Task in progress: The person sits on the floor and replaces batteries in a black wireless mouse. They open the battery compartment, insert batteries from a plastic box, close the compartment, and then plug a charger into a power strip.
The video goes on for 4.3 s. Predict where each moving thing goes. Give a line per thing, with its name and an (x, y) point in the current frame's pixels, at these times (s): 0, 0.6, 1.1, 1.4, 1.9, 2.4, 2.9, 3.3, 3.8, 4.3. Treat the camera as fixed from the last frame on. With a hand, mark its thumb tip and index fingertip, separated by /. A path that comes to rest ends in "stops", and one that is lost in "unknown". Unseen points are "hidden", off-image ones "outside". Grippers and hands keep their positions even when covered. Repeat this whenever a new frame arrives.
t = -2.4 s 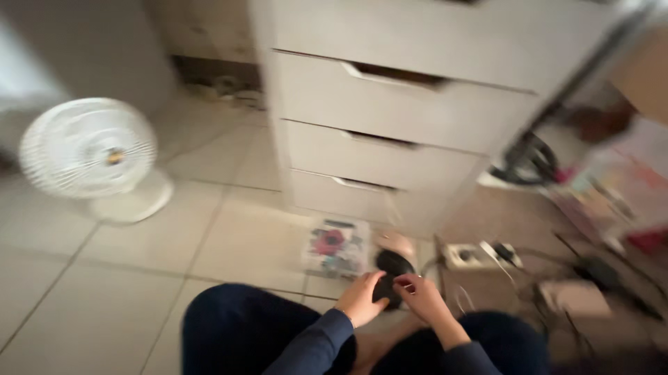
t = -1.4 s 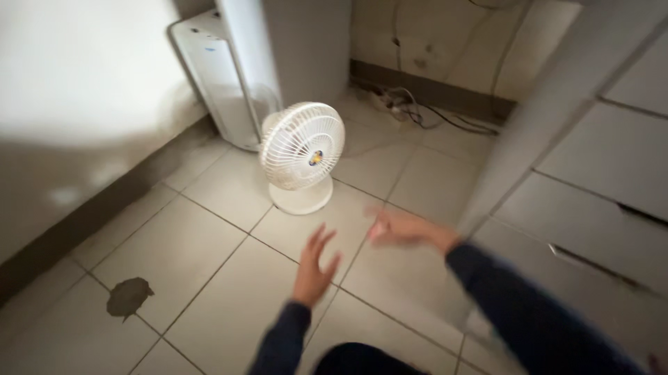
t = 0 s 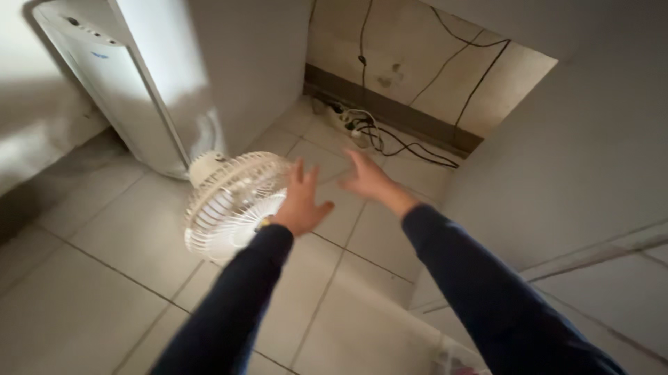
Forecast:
white fan plug with cord: hidden hidden hidden (336, 116) (336, 116) (336, 109) (328, 107) (332, 107) (327, 82) (343, 91)
left hand: (331, 206)/(317, 164) (342, 188)/(320, 163) (346, 202)/(333, 176) (347, 187)/(332, 167) (356, 181)/(335, 155) (358, 207)/(325, 176) (356, 205)/(322, 174) (355, 207)/(322, 175) (354, 207)/(323, 176) (338, 238)/(324, 214)
right hand: (337, 184)/(345, 148) (356, 199)/(368, 156) (364, 170)/(367, 151) (360, 150)/(359, 137) (352, 133)/(353, 124) (342, 111)/(345, 107) (333, 113)/(340, 117) (337, 115)/(344, 118) (343, 81)/(342, 89) (369, 99)/(368, 102)

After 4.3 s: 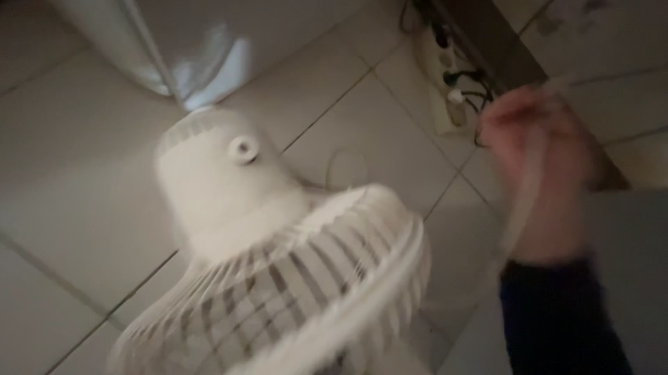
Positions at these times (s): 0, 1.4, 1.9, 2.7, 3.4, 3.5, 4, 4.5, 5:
left hand: (361, 259)/(356, 219) outside outside outside outside outside outside outside outside
right hand: (547, 104)/(545, 114) outside outside outside outside outside outside outside outside

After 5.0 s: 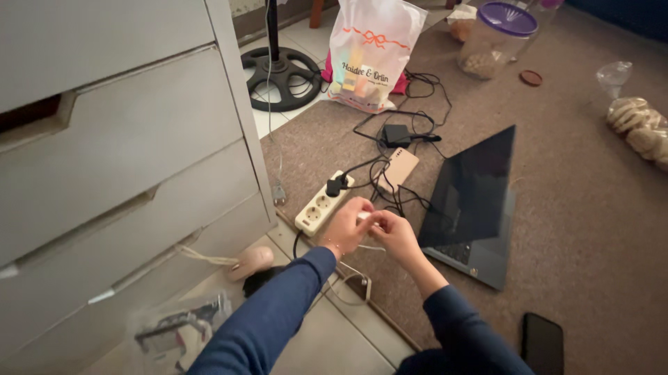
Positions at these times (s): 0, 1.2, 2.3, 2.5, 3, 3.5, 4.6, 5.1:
white charger adapter: (364, 218) (349, 256) (359, 262) stops
short white charging cable: (367, 248) (374, 258) (392, 276) (392, 276) (371, 268) (374, 277) (371, 230) (371, 230)
smartwatch with grey strap: (366, 289) (366, 289) (376, 309) (372, 307) (382, 295) (405, 286) (422, 233) (422, 233)
black charger adapter: (333, 187) (333, 187) (333, 187) (333, 187) (333, 187) (333, 187) (342, 193) (341, 144)
black charging cable: (397, 196) (397, 196) (397, 196) (397, 196) (397, 196) (397, 196) (397, 196) (396, 227)
white power strip: (323, 204) (323, 204) (323, 204) (323, 204) (323, 204) (323, 204) (327, 200) (338, 199)
left hand: (374, 211)/(367, 208) (353, 253)/(347, 242) (368, 308)/(370, 304) (361, 305)/(368, 302) (372, 290)/(371, 286) (358, 252)/(352, 251) (346, 205)/(328, 188) (349, 214)/(337, 198)
right hand: (366, 225)/(364, 221) (384, 284)/(386, 281) (363, 332)/(370, 297) (363, 324)/(369, 296) (380, 306)/(383, 286) (433, 271)/(421, 269) (348, 199)/(345, 183) (341, 151)/(345, 136)

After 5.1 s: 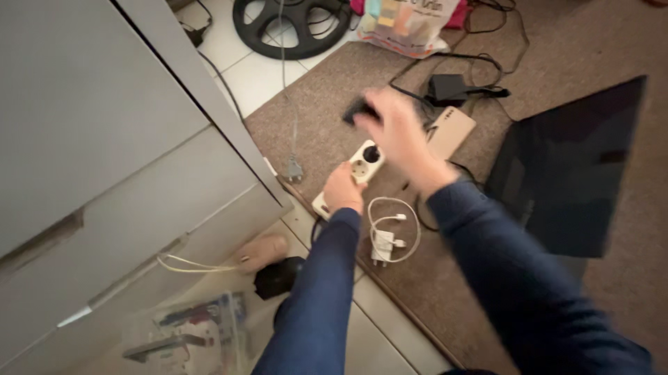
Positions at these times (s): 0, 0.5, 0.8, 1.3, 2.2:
black charger adapter: (359, 110) (391, 217) (394, 234) hidden hidden
black charging cable: (426, 214) (426, 185) (436, 209) (434, 211) (438, 195)
white power strip: (352, 177) (345, 198) stops
left hand: (364, 190)/(350, 169) (374, 191)/(377, 191) (383, 194)/(378, 210) (368, 181)/(368, 201) (442, 214)/(437, 217)
right hand: (358, 120)/(365, 96) (382, 221)/(388, 199) (378, 235)/(384, 228) (470, 276)/(464, 271) (433, 222)/(414, 225)

